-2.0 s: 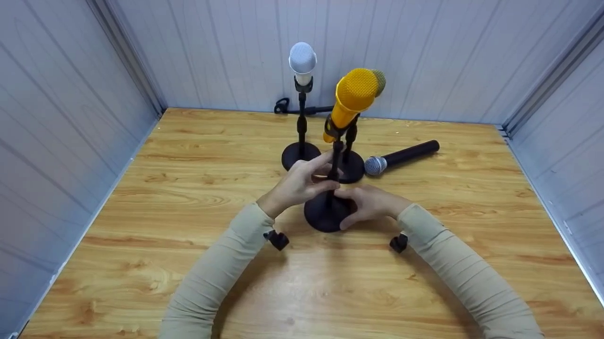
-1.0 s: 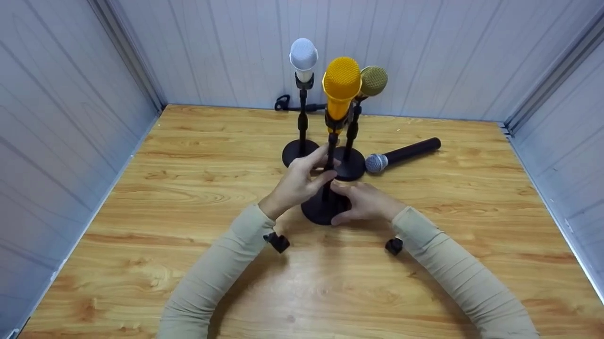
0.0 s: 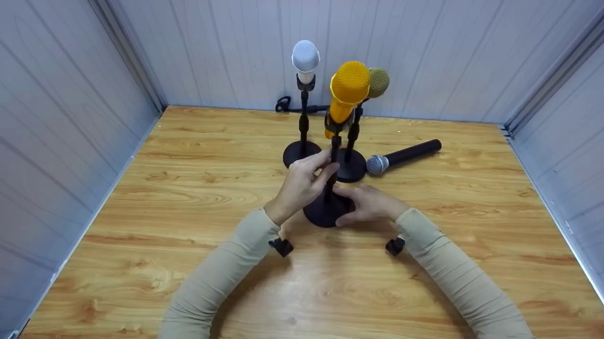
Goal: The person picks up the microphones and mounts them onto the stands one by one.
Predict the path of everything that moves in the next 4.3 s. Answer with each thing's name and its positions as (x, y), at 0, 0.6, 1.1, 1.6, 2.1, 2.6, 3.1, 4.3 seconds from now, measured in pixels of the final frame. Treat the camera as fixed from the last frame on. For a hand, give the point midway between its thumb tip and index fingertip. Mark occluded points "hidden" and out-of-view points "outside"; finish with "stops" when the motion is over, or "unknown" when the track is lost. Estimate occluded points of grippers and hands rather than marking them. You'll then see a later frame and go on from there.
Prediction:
yellow microphone: (344, 99) (348, 101) (348, 85) (347, 82) (346, 80) (346, 81) (345, 83) (351, 83)
left hand: (337, 157) (341, 157) (342, 145) stops
right hand: (329, 203) (331, 202) (332, 202) (332, 202) (333, 178) (331, 171) (326, 175) (326, 174)

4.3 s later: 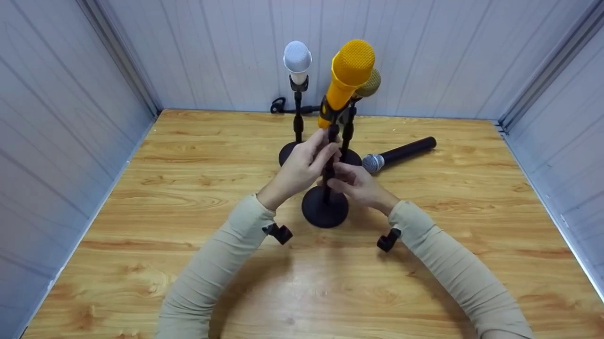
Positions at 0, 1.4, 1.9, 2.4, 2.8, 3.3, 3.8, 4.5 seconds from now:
yellow microphone: (343, 83) (344, 83) (341, 84) (342, 83) (327, 82) (259, 68) (218, 52) (211, 50)
black microphone stand: (329, 163) (330, 162) (329, 162) (329, 162) (318, 161) (271, 150) (244, 133) (240, 130)
left hand: (335, 144) (326, 159) (322, 197) (318, 205) (308, 202) (270, 188) (247, 173) (242, 171)
right hand: (322, 174) (329, 177) (333, 201) (335, 204) (326, 202) (287, 188) (267, 174) (270, 174)

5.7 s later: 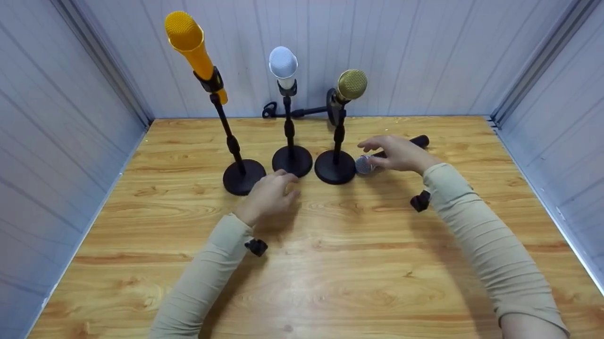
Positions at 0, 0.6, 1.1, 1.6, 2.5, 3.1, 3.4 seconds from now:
black microphone with silver head: (392, 153) (391, 154) (391, 160) (392, 161) (405, 180) (408, 199) (410, 200)
right hand: (359, 153) (384, 155) (379, 161) (379, 162) (398, 180) (404, 196) (406, 198)

